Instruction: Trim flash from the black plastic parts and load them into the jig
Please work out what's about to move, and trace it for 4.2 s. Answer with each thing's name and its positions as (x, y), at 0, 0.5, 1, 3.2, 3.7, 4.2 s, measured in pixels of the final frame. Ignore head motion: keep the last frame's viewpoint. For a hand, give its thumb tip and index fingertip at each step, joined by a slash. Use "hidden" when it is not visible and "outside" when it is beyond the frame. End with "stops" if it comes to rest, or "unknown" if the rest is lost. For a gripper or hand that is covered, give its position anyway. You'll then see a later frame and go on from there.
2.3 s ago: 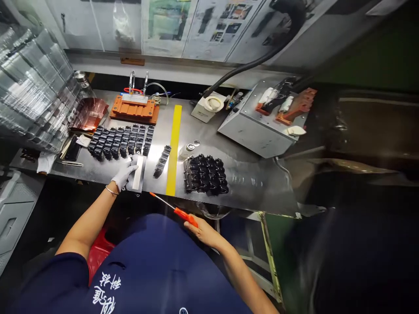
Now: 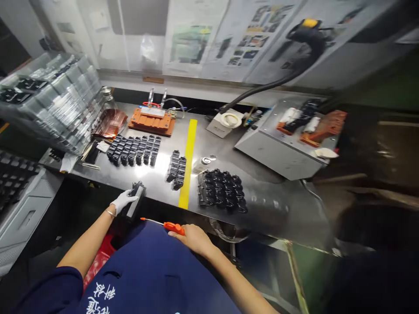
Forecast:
orange-handled trimming tool: (168, 226) (119, 215) (119, 213) hidden hidden (116, 212)
black plastic part: (134, 201) (92, 218) (90, 212) hidden hidden (167, 166)
black plastic part: (155, 150) (155, 150) (155, 150) hidden (102, 215) (92, 205)
left hand: (137, 196)/(135, 191) (89, 207)/(95, 210) (88, 209)/(88, 205) unknown
right hand: (169, 230)/(182, 240) (119, 221)/(136, 224) (117, 218)/(134, 224) unknown

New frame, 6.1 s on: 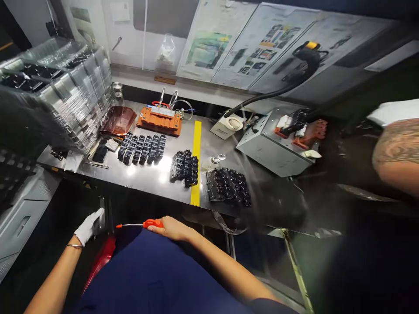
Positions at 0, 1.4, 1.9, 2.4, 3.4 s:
orange-handled trimming tool: hidden (197, 214) (148, 208) (133, 212) (128, 225)
black plastic part: (105, 216) (170, 163) stops
black plastic part: (160, 148) hidden hidden (98, 218) (103, 208)

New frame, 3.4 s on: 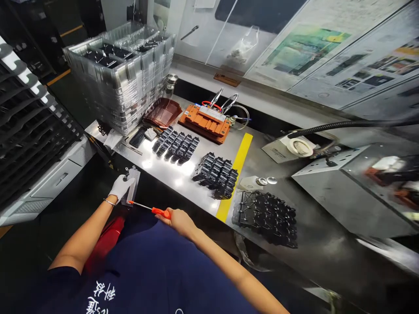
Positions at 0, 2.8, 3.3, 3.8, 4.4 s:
orange-handled trimming tool: (154, 210) hidden (215, 222) (179, 212) (161, 201)
black plastic part: (131, 187) (199, 161) stops
black plastic part: (189, 150) (189, 150) (172, 167) (136, 197) (125, 192)
left hand: (134, 179)/(129, 180) (199, 175)/(194, 163) (191, 169)/(190, 159) (137, 189)/(140, 197) (128, 197)/(126, 189)

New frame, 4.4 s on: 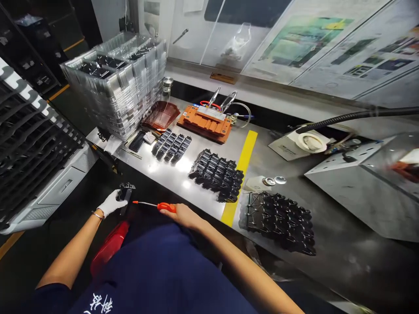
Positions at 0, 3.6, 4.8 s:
orange-handled trimming tool: (159, 206) (164, 208) (183, 219)
black plastic part: (126, 197) (194, 157) (194, 157)
black plastic part: (181, 149) (126, 208) (140, 196)
left hand: (128, 202)/(127, 194) (126, 208)/(128, 200) (147, 195)/(149, 189)
right hand: (161, 210)/(169, 218) (165, 213)/(175, 222) (183, 225)/(191, 233)

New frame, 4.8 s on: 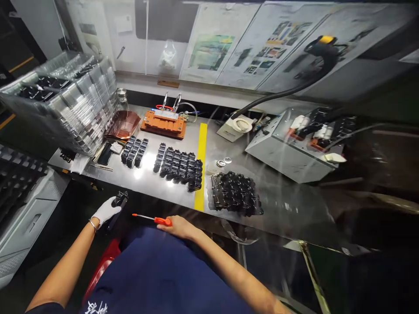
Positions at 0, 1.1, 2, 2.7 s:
orange-handled trimming tool: (156, 220) (180, 214) hidden (129, 225)
black plastic part: (117, 209) (152, 159) stops
black plastic part: (140, 153) (142, 172) (98, 220) (107, 210)
left hand: (121, 207)/(122, 200) (144, 179)/(139, 172) (99, 212)/(101, 211) (108, 200)/(107, 203)
right hand: (157, 226)/(167, 230) (183, 219)/(190, 225) unknown

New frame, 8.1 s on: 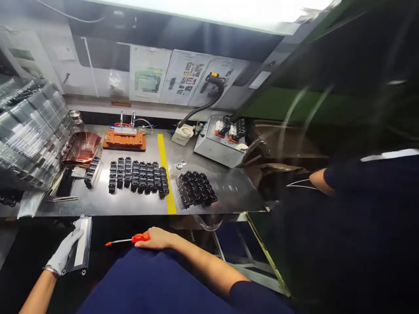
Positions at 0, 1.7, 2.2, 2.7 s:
orange-handled trimming tool: (134, 239) (130, 238) (109, 261) (100, 253)
black plastic part: (92, 171) hidden hidden (57, 285)
right hand: (135, 245)/(149, 249) (133, 245)/(145, 244) (111, 263)/(129, 257) (100, 261)/(120, 254)

